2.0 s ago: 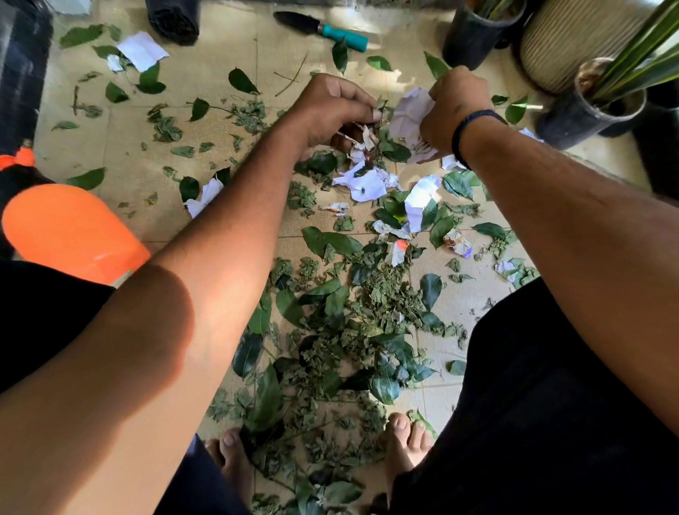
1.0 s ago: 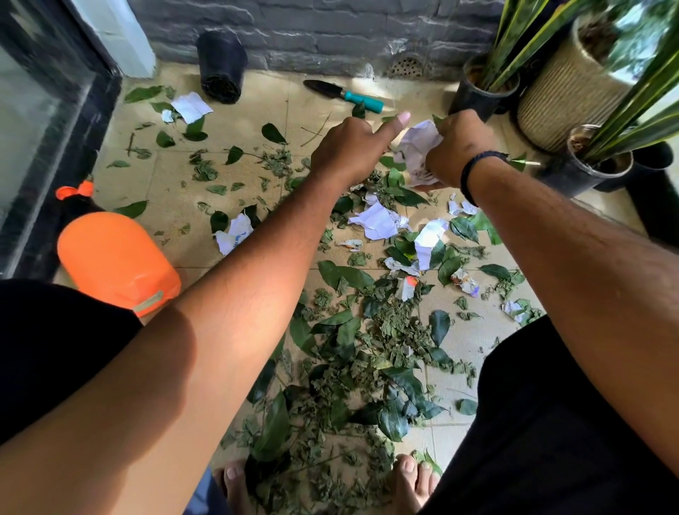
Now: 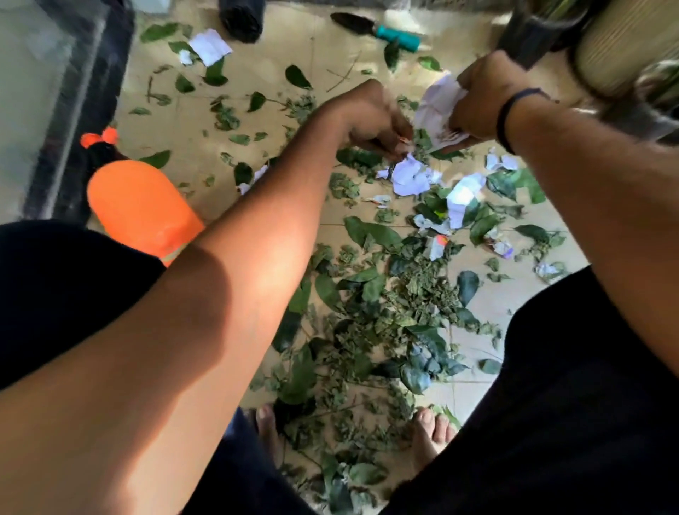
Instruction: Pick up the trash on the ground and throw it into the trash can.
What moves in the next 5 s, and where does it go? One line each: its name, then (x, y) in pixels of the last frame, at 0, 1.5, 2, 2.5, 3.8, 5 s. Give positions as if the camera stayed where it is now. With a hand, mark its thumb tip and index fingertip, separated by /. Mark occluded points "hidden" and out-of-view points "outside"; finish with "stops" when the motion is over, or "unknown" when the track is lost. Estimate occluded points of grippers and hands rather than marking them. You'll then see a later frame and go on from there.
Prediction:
bunch of paper scraps and wrappers: (440, 109) hidden hidden (492, 67) (475, 91) (453, 100)
small orange and white wrapper: (438, 246) (438, 246) (442, 238) (457, 96) hidden hidden
tiny white paper scrap: hidden (405, 232) (405, 232) (405, 232) (405, 232) (381, 204)
left hand: (397, 153)/(404, 144) (396, 184)/(394, 187) (430, 246)/(431, 249) (453, 104)/(442, 118) (404, 201)/(418, 198) (372, 201)/(378, 198)

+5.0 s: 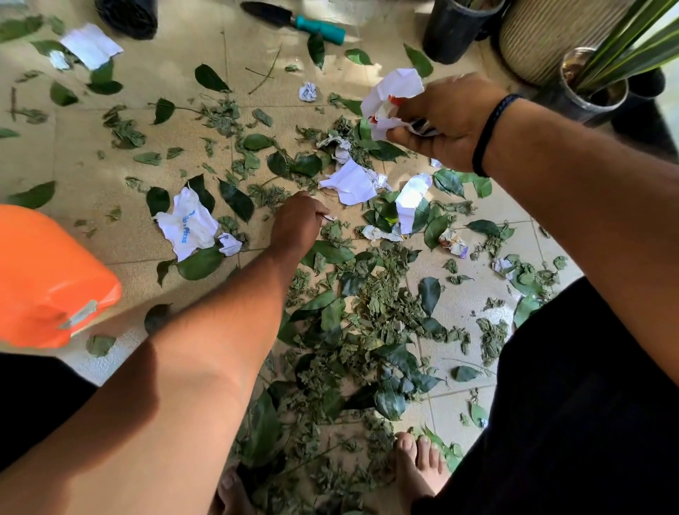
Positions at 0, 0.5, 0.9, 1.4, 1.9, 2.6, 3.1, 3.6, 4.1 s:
bunch of paper scraps and wrappers: (390, 102) (408, 88) (431, 79) (432, 84) (425, 84) (418, 91) (430, 76) (442, 81) (499, 81)
crumpled whitish wrapper strip: (381, 234) (381, 234) (381, 234) (381, 234) (381, 234) (390, 208) (405, 101) hidden hidden
tiny white paper scrap: (328, 218) (334, 130) hidden hidden hidden hidden hidden hidden hidden
left hand: (318, 215)/(324, 210) (335, 130)/(334, 123) (427, 74)/(428, 63) (417, 97)/(412, 79) (383, 161)/(375, 156) (383, 202)/(384, 193) (391, 87)/(392, 81) (421, 78)/(426, 74) (467, 90)/(458, 88)
right hand: (392, 112)/(395, 109) (406, 95)/(413, 91) (415, 93)/(410, 82) (420, 86)/(405, 91) (425, 91)/(414, 96) (420, 104)/(417, 103) (437, 86)/(436, 78) (442, 48)/(423, 67) (484, 83)/(480, 83)

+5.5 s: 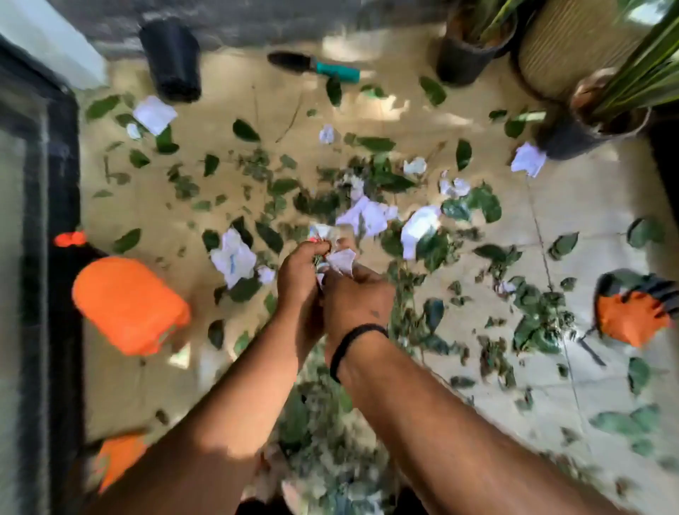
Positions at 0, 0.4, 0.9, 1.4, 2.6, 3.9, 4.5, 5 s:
bunch of paper scraps and wrappers: (334, 258) (331, 442) hidden hidden hidden hidden hidden hidden
left hand: (328, 256)/(345, 255) (327, 407)/(346, 411) unknown
right hand: (320, 279)/(319, 275) (319, 449)/(329, 443) unknown

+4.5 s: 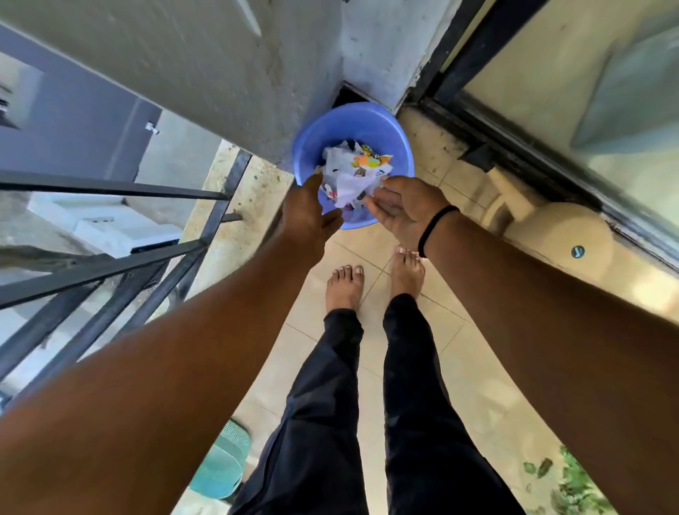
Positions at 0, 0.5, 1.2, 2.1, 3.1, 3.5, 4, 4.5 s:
bunch of paper scraps and wrappers: (352, 175) (382, 190) hidden hidden hidden hidden hidden hidden
left hand: (326, 175)/(330, 183) (370, 255)/(377, 260) outside outside outside outside outside outside
right hand: (380, 181)/(372, 183) (465, 249)/(458, 247) outside outside outside outside outside outside

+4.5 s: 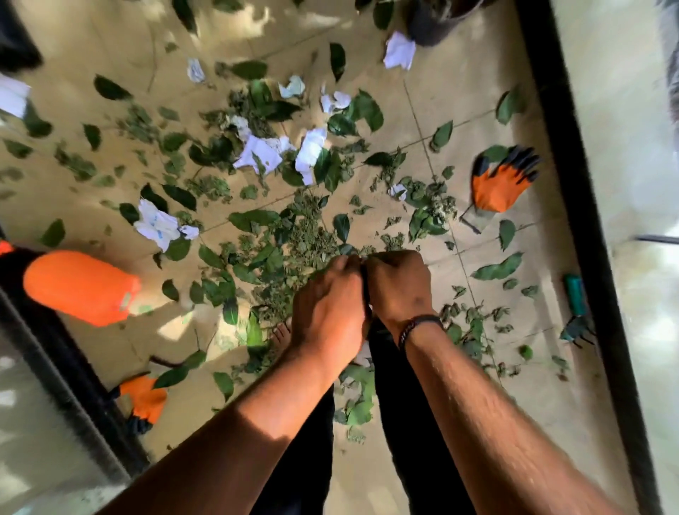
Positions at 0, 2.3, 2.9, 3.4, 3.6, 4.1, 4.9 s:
small crumpled lavender paper scrap: (398, 192) (377, 131) (388, 21) hidden hidden hidden hidden
crumpled lavender paper square: (399, 51) (399, 51) (399, 51) (399, 51) (399, 51) (387, 52) (372, 72)
left hand: (365, 270)/(367, 259) (367, 142)/(370, 141) outside (387, 94)/(380, 68) (389, 92)/(397, 59) (377, 61)/(370, 59) (321, 99)/(342, 88)
right hand: (368, 255)/(370, 281) (367, 31)/(364, 53) outside/(377, 20) (411, 25)/(427, 35) (403, 25)/(418, 38) (382, 12)/(397, 34) (362, 68)/(381, 65)

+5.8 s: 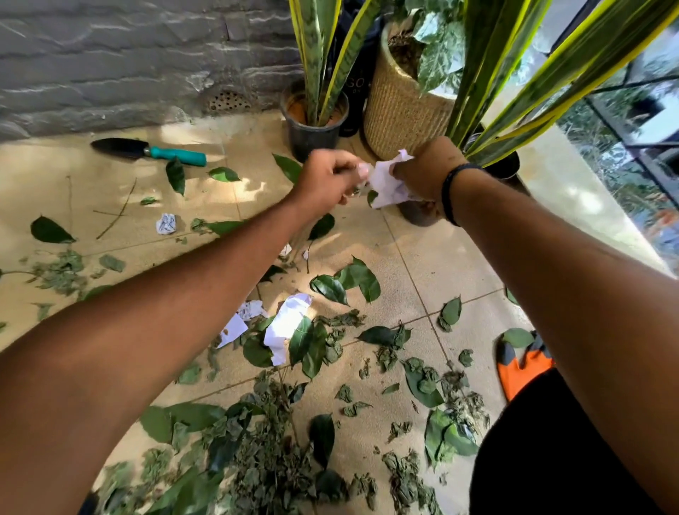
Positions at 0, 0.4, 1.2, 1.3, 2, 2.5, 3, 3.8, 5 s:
crumpled lavender paper square: (389, 181) (390, 172) (352, 199) (359, 199) (375, 207) (379, 206) (359, 212) (314, 235) (293, 263)
folded white paper scrap: (364, 170) (382, 159) hidden hidden hidden hidden hidden hidden hidden
crumpled off-white paper scrap: (285, 251) (285, 251) (273, 254) (274, 238) hidden hidden hidden hidden hidden
left hand: (364, 168)/(367, 171) (379, 166)/(379, 162) (261, 243)/(272, 247) (265, 235)/(267, 242) (305, 250)/(303, 243) (300, 247)/(307, 245) (294, 252)/(300, 259) (167, 215)/(161, 217) (140, 248)/(148, 238)
right hand: (398, 164)/(401, 180) (387, 132)/(371, 165) (327, 176)/(336, 201) (334, 176)/(343, 201) (348, 186)/(362, 212) (354, 181)/(359, 215) (333, 190)/(346, 219) (280, 216)/(308, 253) (261, 242)/(289, 276)

